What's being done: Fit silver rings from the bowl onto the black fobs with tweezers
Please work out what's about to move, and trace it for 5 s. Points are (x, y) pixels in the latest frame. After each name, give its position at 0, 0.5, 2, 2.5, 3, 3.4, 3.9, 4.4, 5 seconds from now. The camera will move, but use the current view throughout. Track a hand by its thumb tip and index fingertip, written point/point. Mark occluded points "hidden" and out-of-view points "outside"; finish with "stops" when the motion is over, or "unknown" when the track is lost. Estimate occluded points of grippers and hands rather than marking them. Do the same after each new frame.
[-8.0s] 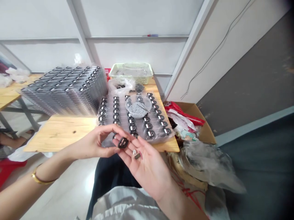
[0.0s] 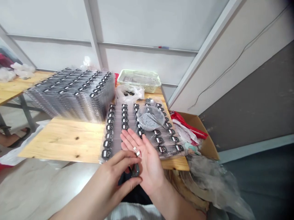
black fob shell: (136, 170) (135, 166) (129, 144) (131, 143) (129, 150) (131, 153) (127, 151) (130, 149) (121, 142)
small white rectangular insert: (138, 153) (137, 152) (133, 134) (134, 133) hidden hidden hidden (128, 147) (119, 141)
left hand: (139, 177)/(142, 163) (141, 174)/(143, 164) (131, 148)/(132, 138) (134, 146)/(136, 136) (131, 153)/(127, 139) (135, 159)/(129, 142) (131, 155)/(127, 157) (132, 153)/(124, 136) (122, 143)/(119, 134)
right hand: (142, 133)/(128, 129) (138, 135)/(126, 131) (131, 139)/(130, 135) (132, 137)/(135, 134) (134, 138)/(132, 139) (133, 148)/(132, 158) (132, 150)/(124, 145) (136, 135)/(133, 134) (135, 126)/(133, 122)

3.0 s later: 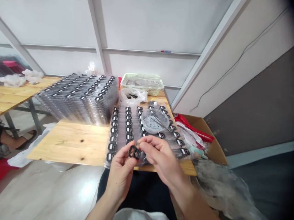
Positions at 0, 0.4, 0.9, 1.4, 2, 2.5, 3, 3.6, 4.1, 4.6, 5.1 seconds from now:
black fob shell: (135, 153) (137, 156) (133, 153) (136, 151) (127, 145) (132, 138) (140, 128) (157, 113) (155, 118) stops
small white rectangular insert: hidden hidden hidden (134, 150) (125, 143) (130, 137) (139, 128) (155, 113) (154, 118) (156, 117) (154, 119)
left hand: (137, 155)/(132, 142) (141, 162)/(134, 145) (138, 157)/(132, 160) (138, 155)/(129, 138) (128, 146)/(124, 136) (136, 139)/(128, 131) (145, 129)/(139, 123) (163, 114)/(154, 108) (162, 120)/(153, 113) (164, 120)/(155, 115) (162, 123)/(152, 116)
right hand: (140, 141)/(138, 142) (139, 151)/(138, 161) (138, 152)/(130, 147) (142, 137)/(139, 136) (140, 129)/(138, 124) (137, 115)/(132, 127) (140, 122)/(136, 124) (154, 103)/(149, 109) (156, 114)/(148, 109) (159, 114)/(146, 110) (162, 118)/(156, 114)

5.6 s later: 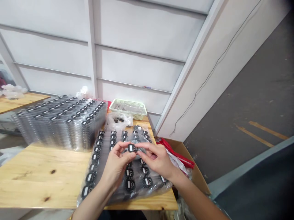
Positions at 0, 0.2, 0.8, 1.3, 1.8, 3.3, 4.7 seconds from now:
black fob shell: (133, 149) (132, 149) (138, 160) (141, 165) (140, 169) (133, 187) (132, 185)
small white rectangular insert: (131, 148) (131, 149) (135, 159) (139, 163) (138, 167) (132, 183) (130, 184)
small round silver-rimmed button: (135, 149) (136, 152) (140, 162) (144, 167) (142, 172) (134, 191) hidden
left hand: (137, 154)/(129, 145) (136, 154)/(129, 145) (140, 163)/(136, 150) (143, 167)/(143, 156) (142, 172)/(141, 159) (131, 190)/(133, 177) (135, 200)/(129, 179)
right hand: (139, 153)/(134, 148) (138, 154)/(133, 152) (145, 139)/(144, 129) (140, 147)/(138, 129) (147, 145)/(143, 141) (138, 180)/(140, 187) (138, 196)/(130, 187)

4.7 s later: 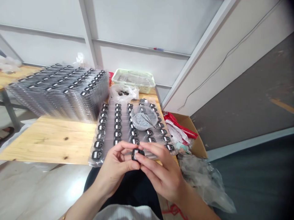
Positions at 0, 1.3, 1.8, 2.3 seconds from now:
black fob shell: (138, 155) (118, 166) (113, 166) (99, 135)
left hand: (141, 168)/(135, 149) (117, 173)/(130, 161) (111, 171)/(114, 169) (96, 135)/(99, 133)
right hand: (145, 164)/(136, 157) (125, 169)/(125, 166) (118, 169)/(118, 167) (123, 174)/(121, 161)

